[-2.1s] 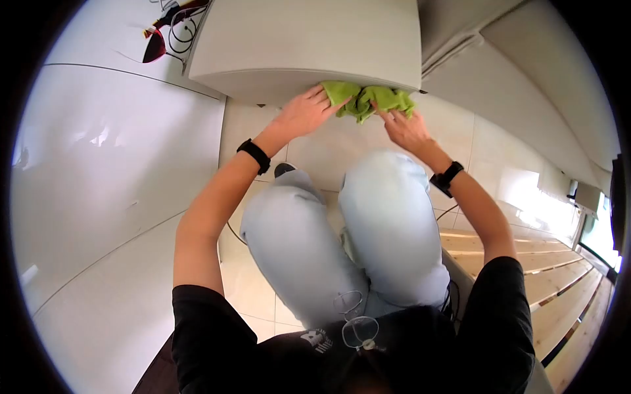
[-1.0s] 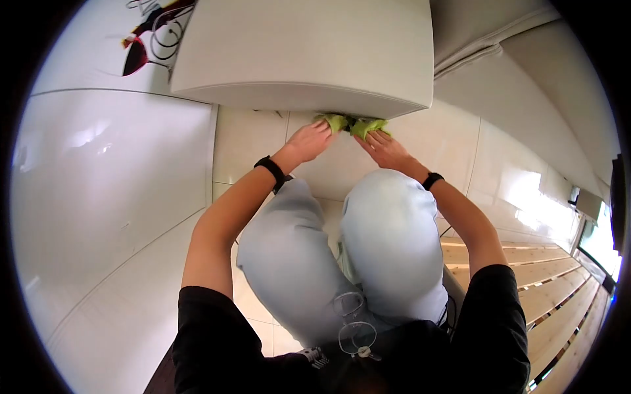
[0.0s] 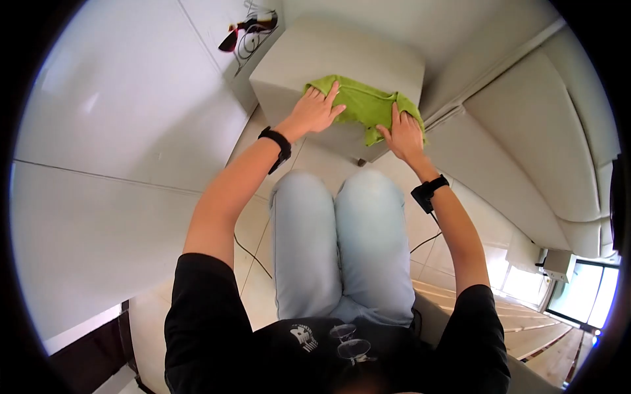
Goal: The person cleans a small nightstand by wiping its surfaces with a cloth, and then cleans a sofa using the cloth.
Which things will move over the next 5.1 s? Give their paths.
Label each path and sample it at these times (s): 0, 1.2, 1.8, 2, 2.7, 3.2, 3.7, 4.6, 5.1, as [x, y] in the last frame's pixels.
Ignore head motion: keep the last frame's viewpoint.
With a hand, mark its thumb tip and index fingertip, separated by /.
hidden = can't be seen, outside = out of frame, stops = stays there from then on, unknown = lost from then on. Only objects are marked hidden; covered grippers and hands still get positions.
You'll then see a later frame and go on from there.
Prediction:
green cleaning cloth: [366, 104] [306, 84] [401, 130] [405, 139] [386, 128] [384, 126] [397, 152] [379, 146] [365, 159]
left hand: [341, 104]/[334, 77] [294, 100]/[289, 76] [376, 132]/[391, 117] [384, 131]/[401, 116] [362, 127]/[376, 105] [354, 125]/[377, 109] [373, 139]/[375, 137] [357, 139]/[368, 133] [342, 150]/[355, 150]
right hand: [378, 124]/[394, 101] [311, 109]/[308, 88] [404, 147]/[411, 133] [420, 148]/[427, 133] [397, 141]/[411, 129] [391, 141]/[407, 129] [419, 147]/[428, 132] [388, 143]/[410, 131] [372, 161]/[387, 148]

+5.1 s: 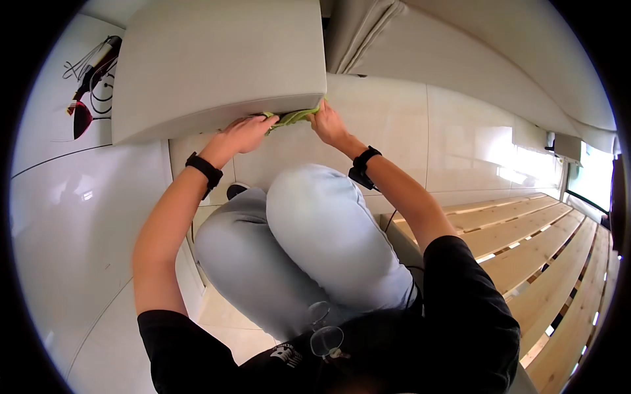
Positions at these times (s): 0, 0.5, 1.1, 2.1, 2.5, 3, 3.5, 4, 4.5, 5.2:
green cleaning cloth: [293, 117] [294, 122] [249, 99] [154, 167] [157, 151] [164, 147] [149, 146] [179, 143] [185, 147] [172, 123]
left hand: [257, 127]/[275, 115] [256, 135]/[273, 120] [191, 126]/[197, 101] [140, 148]/[108, 130] [106, 167]/[103, 155] [136, 136]/[122, 118] [111, 142]/[116, 132] [147, 143]/[141, 137] [161, 146]/[161, 148] [119, 131]/[110, 115]
right hand: [305, 113]/[318, 86] [305, 117]/[307, 116] [287, 76]/[303, 28] [185, 188]/[137, 182] [222, 136]/[179, 116] [214, 160]/[170, 139] [205, 157]/[163, 151] [218, 157]/[177, 150] [220, 161]/[181, 154] [230, 106]/[198, 80]

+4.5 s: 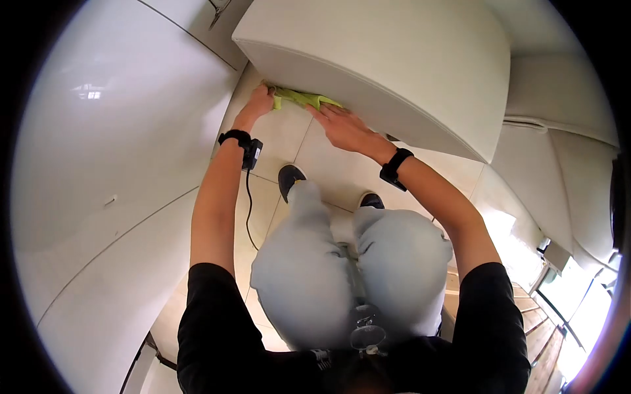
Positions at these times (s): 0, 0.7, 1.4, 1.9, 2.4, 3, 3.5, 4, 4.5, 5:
green cleaning cloth: [301, 98] [320, 81] [343, 72] [350, 59] [349, 58] [349, 61] [342, 122] [391, 42] [397, 33] [400, 56]
small beige nightstand: [385, 59] [385, 59] [385, 59] [385, 59] [385, 59] [385, 59] [385, 59] [385, 59] [316, 51] [317, 60]
left hand: [273, 86]/[269, 87] [278, 57]/[278, 42] [322, 85]/[319, 59] [339, 68]/[326, 46] [338, 68]/[325, 44] [333, 74]/[326, 51] [312, 114]/[324, 97] [270, 68]/[265, 73] [288, 58]/[264, 73] [280, 56]/[262, 68]
right hand: [331, 122]/[311, 102] [359, 96]/[361, 73] [357, 70]/[372, 53] [360, 61]/[373, 45] [361, 60]/[372, 46] [366, 65]/[371, 56] [361, 131]/[363, 123] [398, 29]/[400, 23] [399, 16]/[402, 19] [405, 33]/[410, 36]

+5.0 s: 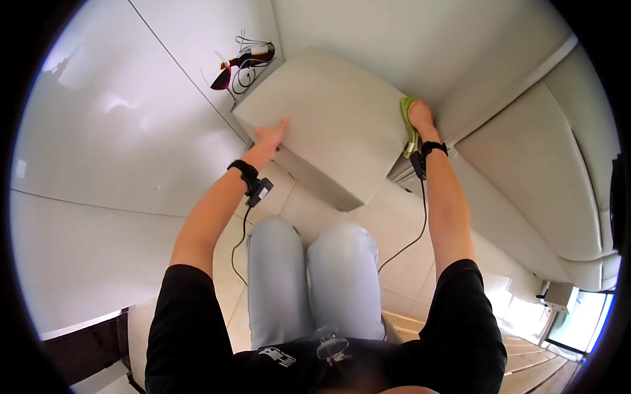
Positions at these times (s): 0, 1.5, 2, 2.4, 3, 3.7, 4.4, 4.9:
green cleaning cloth: [407, 123] [388, 189] [366, 213] [364, 212] [404, 126] [391, 144] [371, 201] [371, 197]
small beige nightstand: [325, 123] [308, 157] [339, 145] [338, 144] [328, 144] [322, 133] [322, 149] [330, 138]
left hand: [287, 114]/[265, 128] [270, 145]/[252, 138] [307, 103]/[291, 97] [294, 119]/[276, 96] [278, 171]/[274, 183] [250, 110]/[253, 120] [246, 172]/[241, 159] [238, 161]/[242, 153]
right hand: [413, 98]/[416, 102] [391, 158]/[389, 148] [382, 195]/[396, 182] [398, 189]/[404, 178] [412, 97]/[417, 92] [418, 128]/[425, 128] [412, 199]/[416, 190] [406, 186]/[419, 178]

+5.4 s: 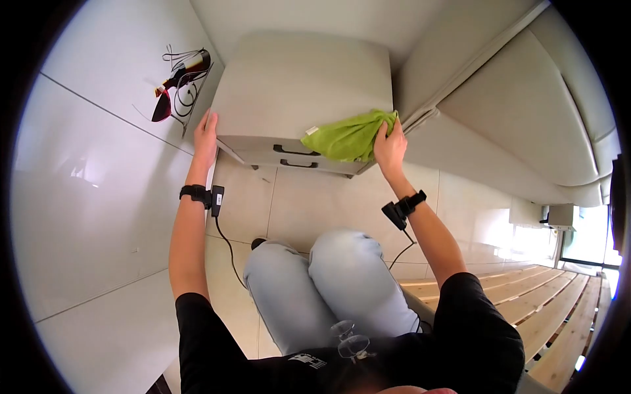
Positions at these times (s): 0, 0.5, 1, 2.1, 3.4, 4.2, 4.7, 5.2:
green cleaning cloth: [348, 137] [340, 133] [328, 132] hidden hidden hidden hidden hidden
small beige nightstand: [304, 94] [297, 99] outside stops
left hand: [215, 110]/[214, 105] [215, 110]/[206, 102] [192, 211]/[197, 199] unknown
right hand: [384, 121]/[395, 115] [373, 115]/[385, 112] [395, 113]/[391, 97] unknown

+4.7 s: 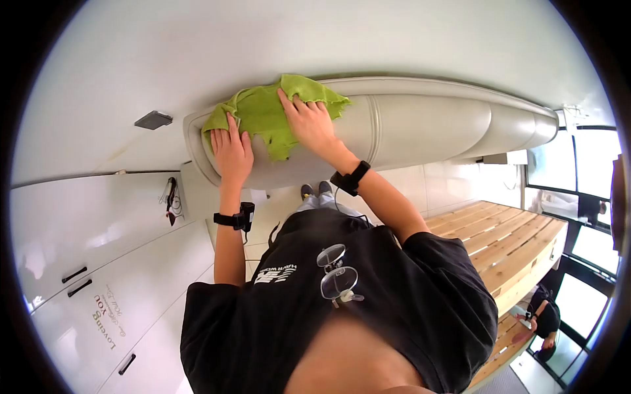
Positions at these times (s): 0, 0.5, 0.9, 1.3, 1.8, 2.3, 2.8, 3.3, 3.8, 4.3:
green cleaning cloth: [268, 113] [279, 113] [294, 114] [315, 148] [292, 121] [307, 117] [317, 112] [330, 104] [343, 101] [344, 100]
left hand: [246, 130]/[229, 110] [274, 136]/[265, 112] [290, 152]/[286, 127] [232, 180]/[223, 160] [273, 140]/[261, 119] [298, 145]/[303, 117] [320, 142]/[321, 113] [338, 134]/[335, 105] [322, 108]/[310, 85] [331, 107]/[329, 89]
right hand: [292, 111]/[283, 88] [300, 110]/[289, 86] [327, 112]/[313, 91] [392, 112]/[388, 97] [314, 121]/[318, 101] [323, 128]/[312, 111] [342, 121]/[328, 105] [352, 110]/[340, 96] [366, 90]/[368, 78] [357, 96]/[358, 85]

